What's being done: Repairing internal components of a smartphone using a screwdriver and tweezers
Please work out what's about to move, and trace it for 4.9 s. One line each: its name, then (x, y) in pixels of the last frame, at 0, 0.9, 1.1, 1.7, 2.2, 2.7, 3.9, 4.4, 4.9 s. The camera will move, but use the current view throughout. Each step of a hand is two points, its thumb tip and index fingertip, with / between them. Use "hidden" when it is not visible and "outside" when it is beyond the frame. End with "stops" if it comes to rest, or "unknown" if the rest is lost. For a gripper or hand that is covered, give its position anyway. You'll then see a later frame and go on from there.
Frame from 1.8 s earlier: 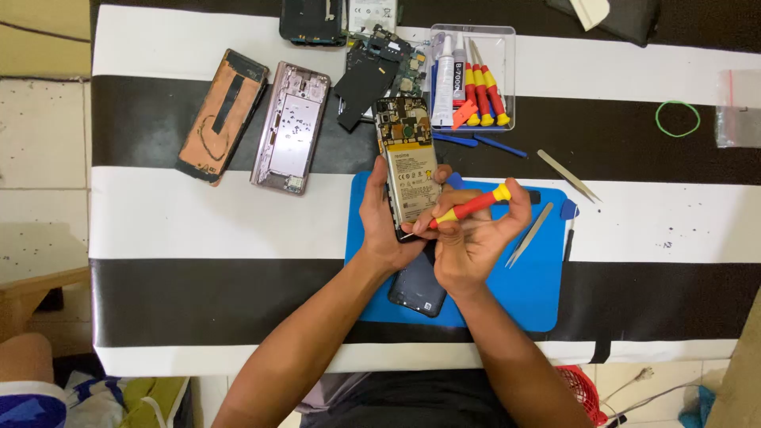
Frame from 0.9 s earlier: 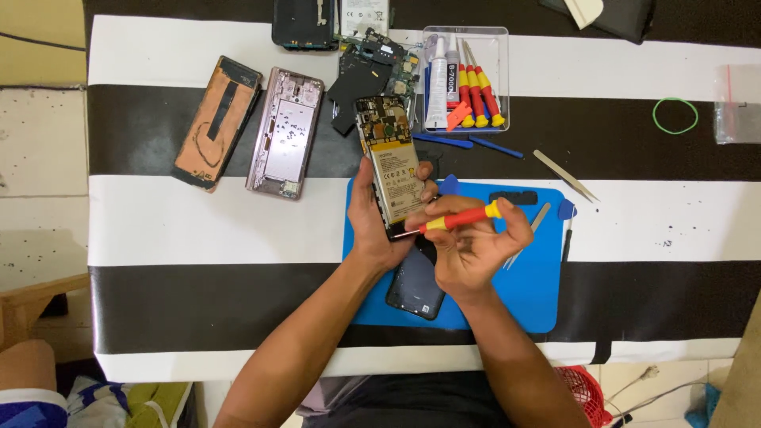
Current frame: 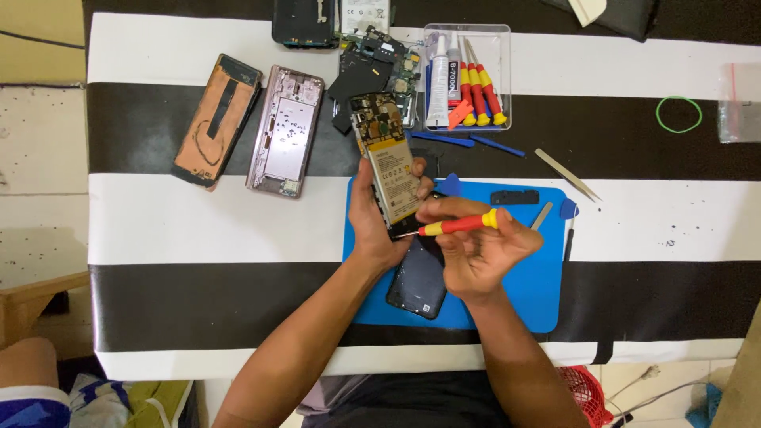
opened smartphone with exposed battery: (389, 165) (389, 168) (375, 166) (382, 163) (394, 165) (392, 162) (399, 152) (402, 152) (411, 170)
red and yellow screwdriver: (453, 226) (454, 222) (460, 222) (477, 211) (460, 224) (443, 247) (526, 236) (515, 236) (500, 253)
left hand: (359, 160)/(406, 142) (357, 159)/(412, 156) (352, 170)/(388, 141) (347, 161)/(402, 138) (353, 146)/(427, 149) (354, 157)/(416, 146) (416, 220)/(406, 136) (423, 222)/(415, 145) (436, 251)/(428, 168)
right hand: (438, 237)/(507, 209) (438, 230)/(506, 207) (434, 228)/(515, 208) (459, 219)/(539, 193) (435, 233)/(513, 210) (424, 250)/(484, 245) (517, 237)/(588, 221) (503, 236)/(572, 220) (472, 256)/(471, 245)

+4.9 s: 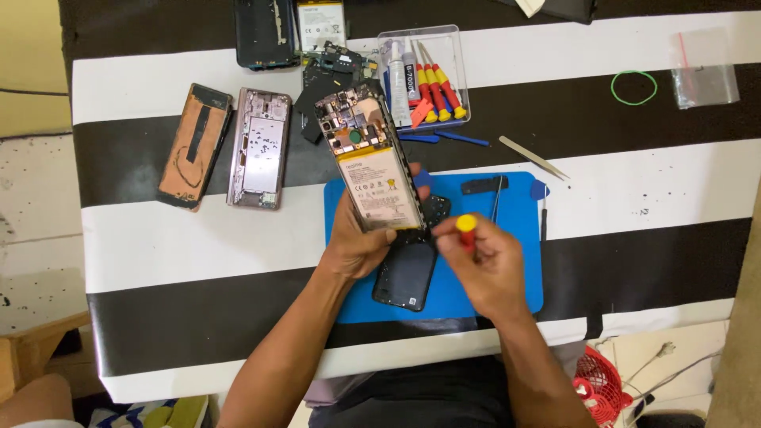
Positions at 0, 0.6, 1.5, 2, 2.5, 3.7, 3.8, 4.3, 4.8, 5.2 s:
opened smartphone with exposed battery: (371, 166) (381, 173) (379, 169) (353, 146) (360, 136) (362, 139) (362, 139) (363, 140) (363, 140) (369, 146)
red and yellow screwdriver: (466, 235) (459, 248) (452, 233) (503, 201) (488, 238) (425, 242) (424, 241) (422, 243) (428, 241) (461, 203)
left hand: (403, 240)/(389, 163) (418, 246)/(401, 170) (417, 238)/(401, 172) (337, 175)/(362, 145) (345, 149)/(379, 137) (337, 141)/(386, 140) (336, 141)/(385, 141) (337, 140)/(387, 140) (336, 140)/(386, 139) (340, 153)/(395, 145)
right hand: (441, 242)/(439, 232) (436, 254)/(436, 253) (435, 240)/(435, 244) (482, 213)/(488, 191) (473, 243)/(529, 201) (421, 244)/(448, 206) (420, 244)/(448, 207) (417, 244)/(442, 207) (424, 245)/(451, 207) (461, 201)/(506, 169)

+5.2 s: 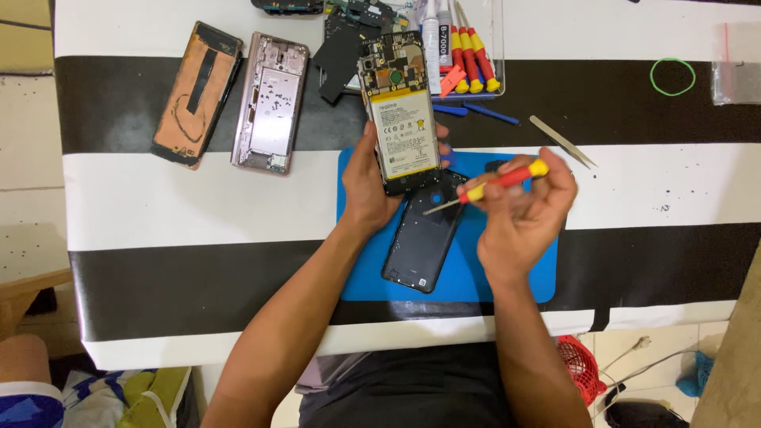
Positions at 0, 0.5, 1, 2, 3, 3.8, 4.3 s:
red and yellow screwdriver: (493, 184) (492, 162) (484, 162) (483, 164) (482, 162) (466, 189) (441, 192)
left hand: (367, 117)/(427, 114) (383, 126)/(425, 111) (388, 130)/(418, 110) (407, 146)/(416, 113) (408, 186)/(418, 112) (407, 158)/(415, 108) (396, 144)/(412, 112)
right hand: (495, 182)/(548, 150) (496, 158)/(548, 137) (486, 156)/(537, 134) (481, 161)/(534, 140) (487, 157)/(533, 136) (456, 190)/(510, 186) (431, 195)/(467, 178)

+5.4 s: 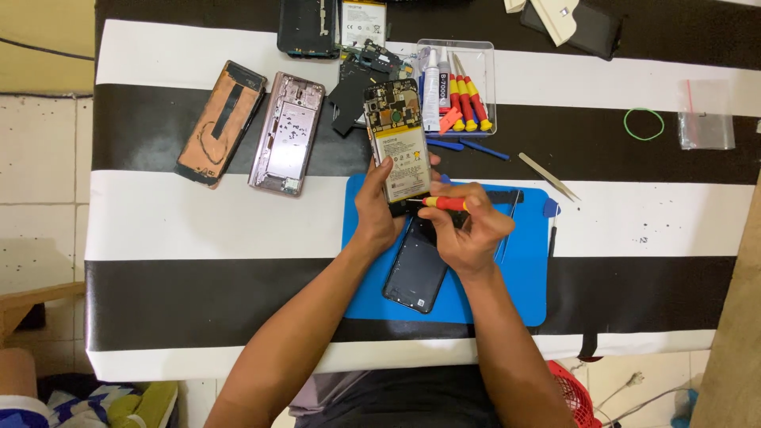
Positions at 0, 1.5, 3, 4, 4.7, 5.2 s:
red and yellow screwdriver: (444, 203) (436, 205) (442, 198) (432, 192) (428, 194) (487, 225)
left hand: (389, 159)/(408, 138) (389, 158)/(409, 138) (388, 157)/(409, 139) (353, 144)/(402, 131) (356, 148)/(404, 136) (374, 151)/(406, 135)
right hand: (432, 209)/(477, 195) (432, 209)/(451, 192) (436, 197)/(469, 183) (416, 192)/(455, 175) (418, 191)/(448, 186) (470, 227)/(534, 208)

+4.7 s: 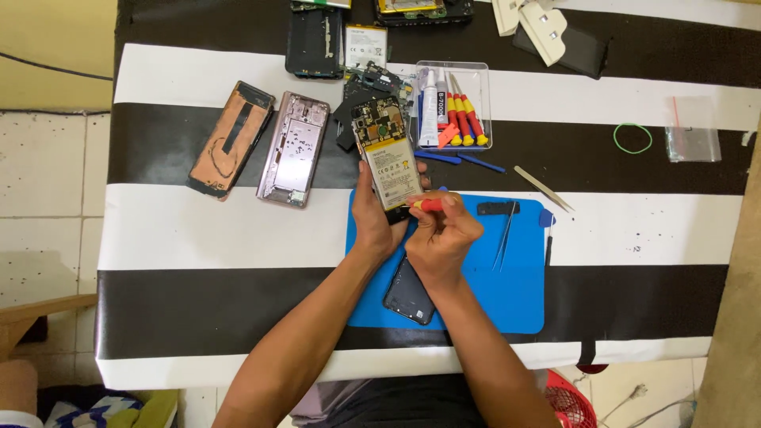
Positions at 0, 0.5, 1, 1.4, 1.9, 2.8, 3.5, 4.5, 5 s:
red and yellow screwdriver: (428, 204) (485, 234) (454, 253) (449, 254) (459, 251) (468, 210) (468, 211) (439, 229) (443, 216)
left hand: (360, 161)/(405, 150) (377, 164)/(406, 149) (377, 160)/(403, 145) (380, 162)/(405, 148) (379, 163)/(404, 148) (398, 181)/(409, 155) (399, 183)/(410, 155) (390, 170)/(411, 150) (383, 166)/(408, 151)
right hand: (419, 202)/(447, 196) (468, 236)/(529, 217) (440, 260)/(487, 230) (432, 263)/(479, 235) (443, 257)/(490, 233) (458, 209)/(512, 189) (455, 210)/(511, 191) (428, 227)/(470, 206) (426, 225)/(465, 203)

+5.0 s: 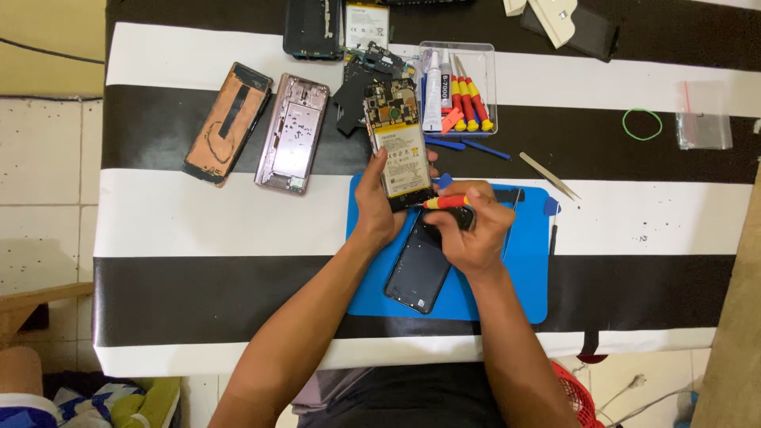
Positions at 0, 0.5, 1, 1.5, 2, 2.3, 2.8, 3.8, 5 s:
red and yellow screwdriver: (446, 202) (441, 207) (441, 206) (435, 204) (439, 203) (434, 207) (439, 205) (455, 211) (498, 235)
left hand: (383, 151)/(410, 136) (383, 149)/(413, 135) (380, 148)/(419, 140) (383, 148)/(420, 142) (380, 147)/(418, 139) (376, 145)/(416, 138) (376, 142)/(418, 140) (383, 154)/(410, 140) (417, 164)/(412, 132)
right hand: (428, 211)/(468, 189) (441, 210)/(463, 197) (423, 214)/(465, 200) (430, 207)/(448, 194) (429, 205)/(461, 192) (424, 209)/(441, 197) (426, 206)/(459, 185) (444, 208)/(489, 204) (488, 234)/(543, 213)

